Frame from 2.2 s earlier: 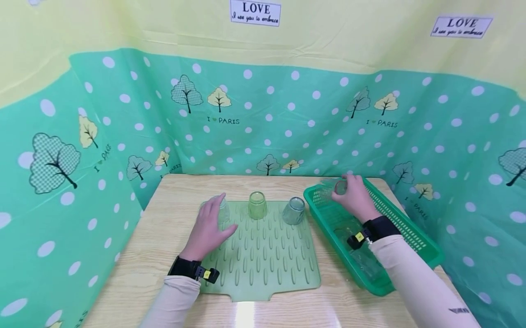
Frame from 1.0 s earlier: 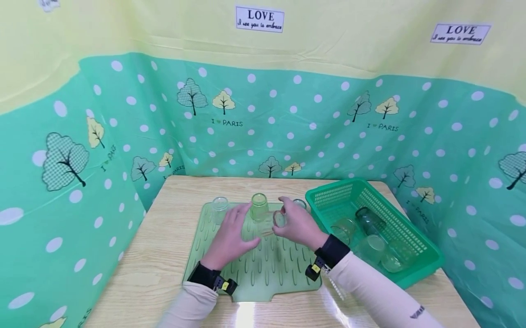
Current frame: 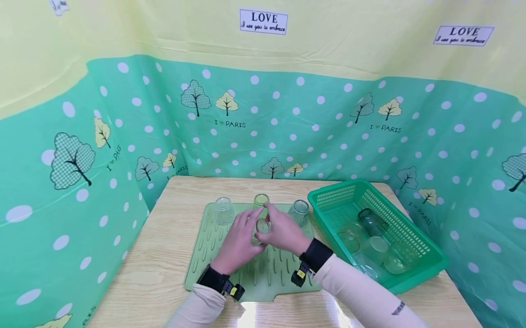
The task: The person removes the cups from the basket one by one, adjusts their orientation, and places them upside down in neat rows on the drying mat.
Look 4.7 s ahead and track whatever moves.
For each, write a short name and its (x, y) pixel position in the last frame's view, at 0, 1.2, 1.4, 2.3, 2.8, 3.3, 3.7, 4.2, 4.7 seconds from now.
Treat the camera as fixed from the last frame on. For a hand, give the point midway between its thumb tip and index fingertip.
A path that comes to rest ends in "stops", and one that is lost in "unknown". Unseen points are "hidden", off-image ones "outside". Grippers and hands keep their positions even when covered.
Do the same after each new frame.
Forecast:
pale pink clear glass cup: (262, 231) (235, 231) (233, 230) (228, 230) (228, 231) (220, 234) (221, 235) (222, 234) hidden
left hand: (262, 227) (236, 227) (233, 226) (227, 226) (227, 226) (219, 229) (217, 231) (223, 220) (241, 217)
right hand: (257, 220) (285, 208) (288, 208) (294, 209) (294, 209) (294, 213) (301, 211) (345, 215) (346, 226)

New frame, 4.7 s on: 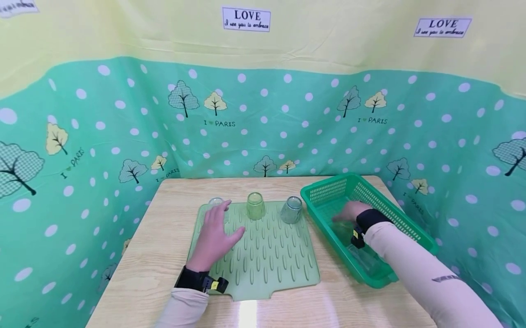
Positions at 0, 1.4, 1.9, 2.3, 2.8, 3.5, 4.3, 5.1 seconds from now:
yellow tinted glass cup: (342, 227) (333, 216) (330, 213) (333, 213) (329, 191) (311, 194) (272, 215) (256, 223)
left hand: (233, 215) (236, 215) (235, 216) (242, 221) (241, 218) (245, 215) (258, 211) (259, 220)
right hand: (339, 220) (334, 221) (333, 220) (336, 218) (332, 194) (313, 199) (275, 219) (275, 219)

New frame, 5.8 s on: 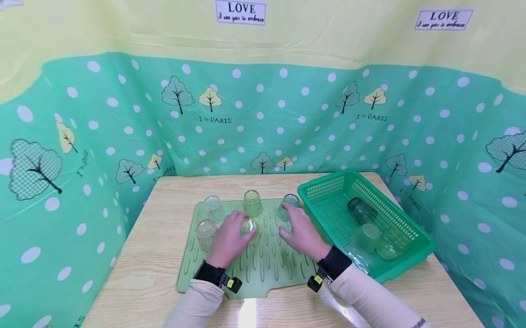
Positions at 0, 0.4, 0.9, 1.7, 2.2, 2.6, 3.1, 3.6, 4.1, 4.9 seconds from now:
left hand: (250, 225) (251, 227) (254, 224) (244, 209) (237, 204) (238, 204) (237, 207) (234, 205) (234, 204) unknown
right hand: (278, 216) (279, 218) (277, 218) (275, 208) (273, 207) (289, 190) (357, 195) (359, 211) stops

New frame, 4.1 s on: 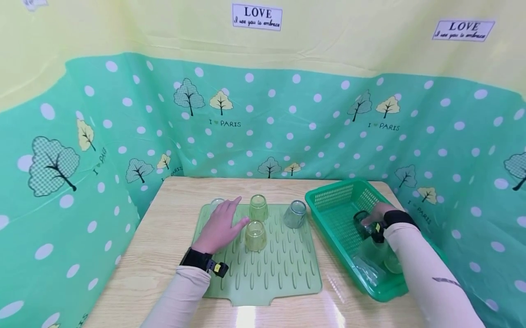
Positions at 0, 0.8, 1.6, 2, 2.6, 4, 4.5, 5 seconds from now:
dark gray glass cup: (364, 223) (363, 225) (359, 228) (353, 233) (349, 237) (284, 227) (292, 234) (299, 230)
right hand: (367, 223) (367, 221) (362, 229) (355, 234) (350, 236) (296, 222) (316, 209) (319, 216)

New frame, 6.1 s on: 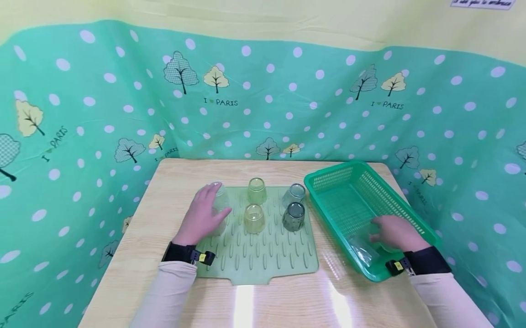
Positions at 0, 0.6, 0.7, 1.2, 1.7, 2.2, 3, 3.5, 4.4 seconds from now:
frosted pale green cup: (369, 234) (367, 232) (367, 232) (366, 216) (284, 211) (255, 232) (215, 242) (207, 250) hidden
left hand: (222, 197) (219, 197) (220, 197) (223, 196) (249, 213) (250, 234) (220, 239) (209, 242) (250, 206)
right hand: (370, 233) (368, 231) (367, 231) (369, 211) (291, 212) (246, 232) (251, 232) (273, 232) (287, 208)

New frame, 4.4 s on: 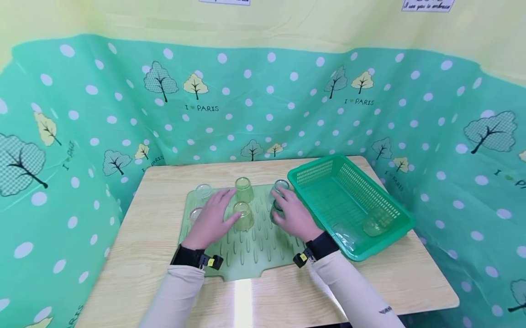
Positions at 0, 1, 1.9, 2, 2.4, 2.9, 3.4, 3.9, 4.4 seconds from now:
clear light green glass cup: (378, 221) hidden (372, 218) (371, 218) (370, 218) (372, 219) (363, 212) (298, 208) (267, 224)
left hand: (234, 202) (241, 202) (235, 203) (235, 204) (236, 207) (241, 207) (245, 206) (246, 196) (248, 204)
right hand: (270, 203) (313, 189) (371, 219) (371, 220) (371, 220) (371, 220) (363, 210) (305, 212) (274, 230)

